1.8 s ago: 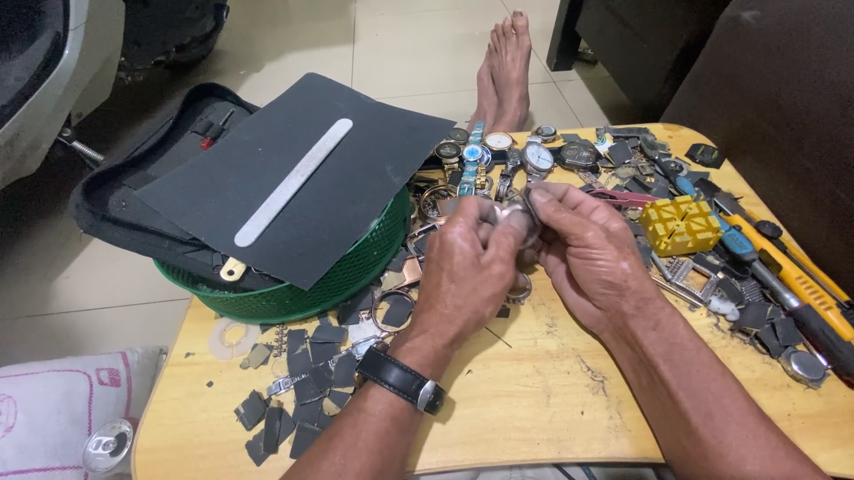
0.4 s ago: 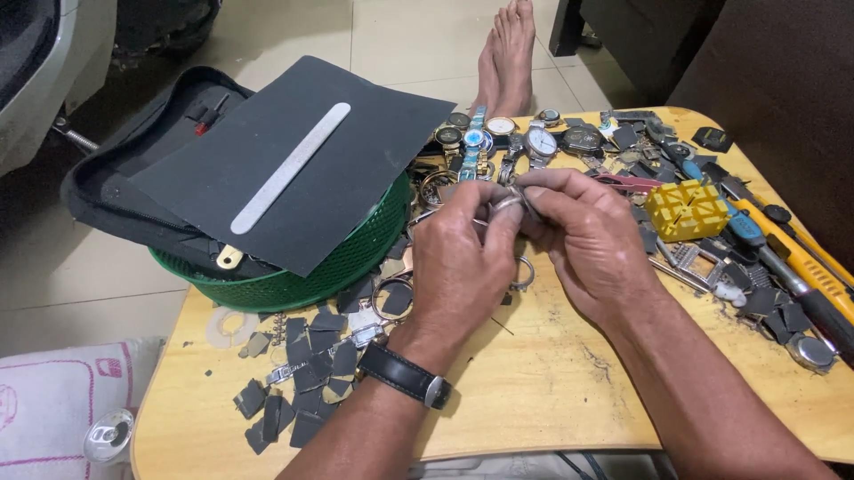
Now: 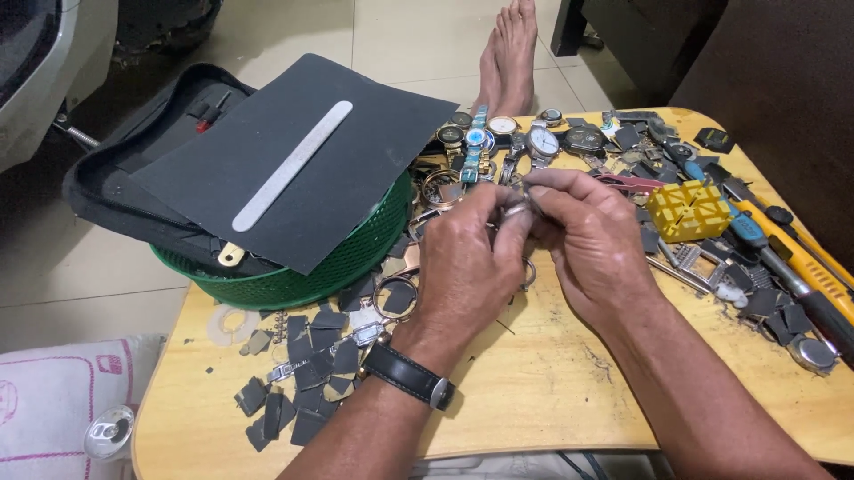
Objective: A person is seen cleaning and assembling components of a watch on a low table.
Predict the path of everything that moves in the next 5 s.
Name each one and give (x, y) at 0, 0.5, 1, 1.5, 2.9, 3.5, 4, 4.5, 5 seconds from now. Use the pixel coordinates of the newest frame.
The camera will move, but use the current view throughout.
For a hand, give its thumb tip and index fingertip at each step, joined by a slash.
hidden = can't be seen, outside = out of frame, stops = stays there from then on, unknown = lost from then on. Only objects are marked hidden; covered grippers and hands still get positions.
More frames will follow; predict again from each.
round silver watch case: (516, 209) (514, 206) (508, 212) (508, 210) (510, 207) (513, 209) (510, 205) (513, 213) (507, 194)
left hand: (517, 218)/(522, 209) (512, 215)/(515, 208) (505, 226)/(513, 215) (502, 226)/(513, 212) (503, 220)/(515, 211) (511, 225)/(521, 211) (503, 220)/(517, 205) (514, 222)/(527, 213) (505, 203)/(508, 193)

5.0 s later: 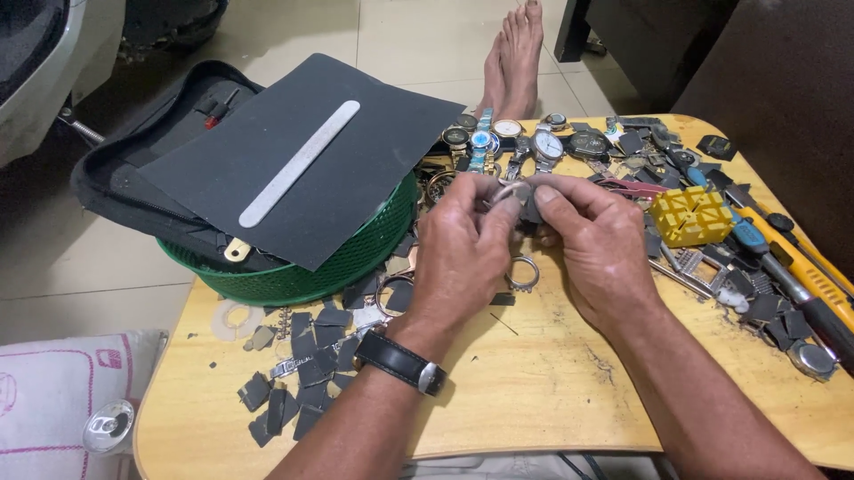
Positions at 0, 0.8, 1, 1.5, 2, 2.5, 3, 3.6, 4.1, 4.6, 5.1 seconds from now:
round silver watch case: (508, 196) (521, 209) (514, 207) (532, 226) (519, 211) (519, 217) (508, 217) (514, 219) (521, 222) (520, 217) (511, 217)
small dark sandpaper piece: (528, 205) (540, 192) (535, 202) (541, 208) (537, 201) (534, 208) (526, 220) (531, 213) (532, 204) (530, 202) (524, 207)
left hand: (506, 205)/(509, 195) (507, 202)/(514, 197) (501, 201)/(507, 195) (525, 229)/(536, 211) (517, 216)/(519, 201) (520, 231)/(524, 212) (502, 230)/(509, 210) (510, 232)/(522, 218) (515, 233)/(529, 223) (517, 230)/(525, 218) (506, 227)/(517, 217)
right hand: (542, 192)/(536, 176) (549, 186)/(535, 183) (546, 190)/(532, 187) (545, 189)/(537, 185) (547, 194)/(547, 179) (537, 198)/(538, 185) (527, 206)/(526, 194) (534, 197)/(538, 185) (550, 200)/(561, 179) (552, 198)/(557, 182) (538, 203)/(527, 189)

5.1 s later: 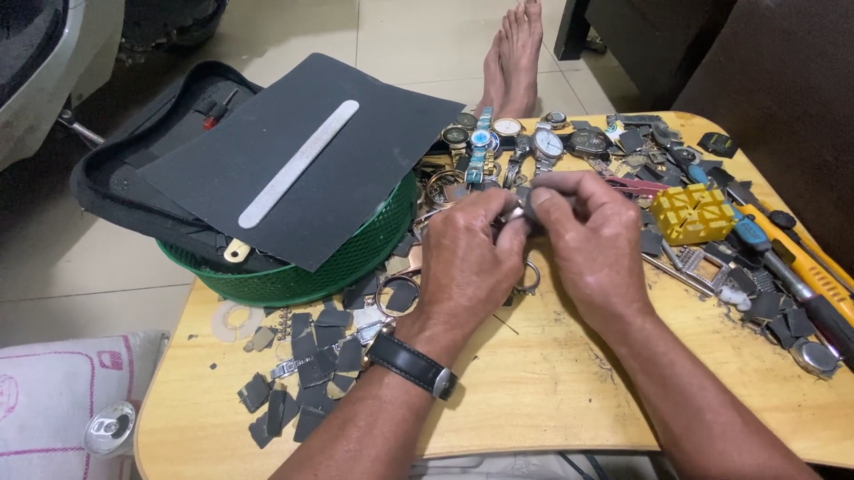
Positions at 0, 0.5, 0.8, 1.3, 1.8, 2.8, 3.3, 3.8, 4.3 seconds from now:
round silver watch case: (514, 213) (515, 212) (525, 208) (526, 210) (531, 211) (517, 210) (523, 217) stops
small dark sandpaper piece: (527, 203) (536, 212) (545, 206) (546, 207) (551, 203) (538, 217) (539, 222) (537, 223) (536, 212)
left hand: (508, 223)/(520, 213) (515, 227)/(518, 215) (521, 221)/(523, 214) (524, 221)/(526, 217) (528, 225)/(531, 216) (518, 226)/(521, 202) (516, 227)/(517, 194) stops
right hand: (541, 198)/(530, 185) (542, 203)/(520, 189) (554, 200)/(537, 183) (558, 199)/(544, 184) (561, 194)/(554, 177) (543, 195)/(540, 182) (548, 203)/(559, 184) (546, 207)/(564, 180) (553, 203)/(571, 170)

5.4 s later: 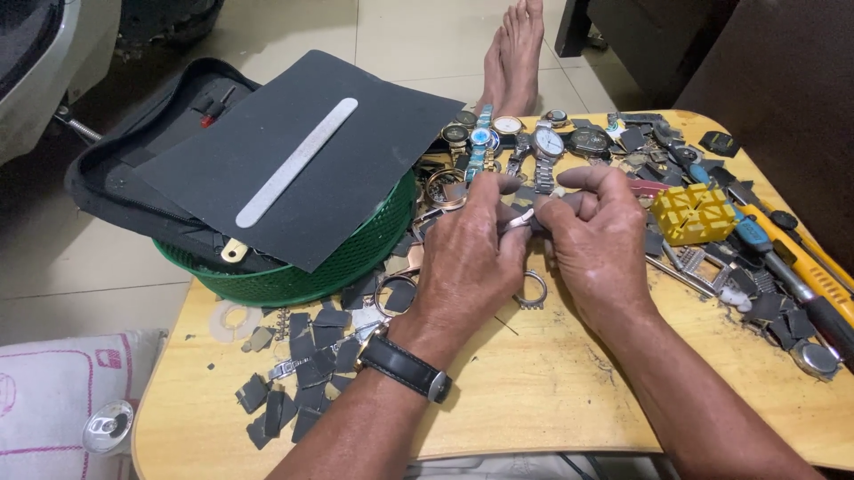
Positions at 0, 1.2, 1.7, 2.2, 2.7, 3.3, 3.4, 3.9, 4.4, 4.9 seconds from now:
round silver watch case: (520, 219) (518, 213) (511, 211) (512, 214) (513, 215) (511, 211) stops
small dark sandpaper piece: (536, 215) (536, 210) (528, 207) (532, 217) (527, 198) (527, 197) (527, 194) (527, 209) stops
left hand: (515, 231)/(514, 183) (514, 229)/(520, 212) (510, 225)/(515, 209) (510, 229)/(516, 214) (515, 232)/(517, 216) (513, 223)/(518, 211) (516, 221)/(520, 209) (511, 216)/(515, 206) (497, 200)/(500, 191) (498, 195)/(499, 185)
right hand: (549, 206)/(567, 176) (549, 194)/(567, 172) (545, 195)/(559, 177) (544, 203)/(557, 185) (545, 203)/(555, 185) (547, 205)/(554, 187) (550, 201)/(554, 182) (542, 200)/(550, 184) (534, 194)/(538, 181) (533, 191)/(532, 186)

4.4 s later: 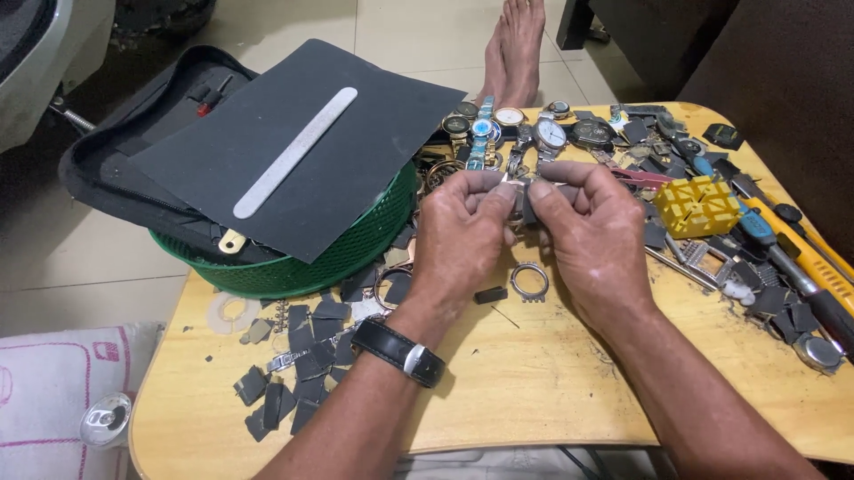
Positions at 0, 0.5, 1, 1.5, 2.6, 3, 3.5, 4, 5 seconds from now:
round silver watch case: (510, 196) (514, 201) (527, 207) (518, 203) (521, 201) (532, 209) (516, 199) (535, 213) (525, 196)
small dark sandpaper piece: (528, 207) (530, 205) (541, 195) (530, 210) (533, 202) (539, 193) (530, 212) (537, 197) (544, 194)
left hand: (502, 192)/(504, 184) (503, 187)/(504, 177) (509, 193)/(515, 189) (492, 189)/(499, 181) (506, 186)/(501, 176) (521, 196)/(516, 186) (494, 186)/(492, 182) (524, 204)/(526, 188) (512, 191)/(509, 175)
right hand: (539, 187)/(543, 174) (537, 184)/(537, 179) (548, 178)/(549, 170) (539, 189)/(546, 173) (543, 182)/(550, 169) (546, 172)/(548, 164) (534, 193)/(547, 174) (542, 172)/(545, 176) (548, 172)/(558, 163)

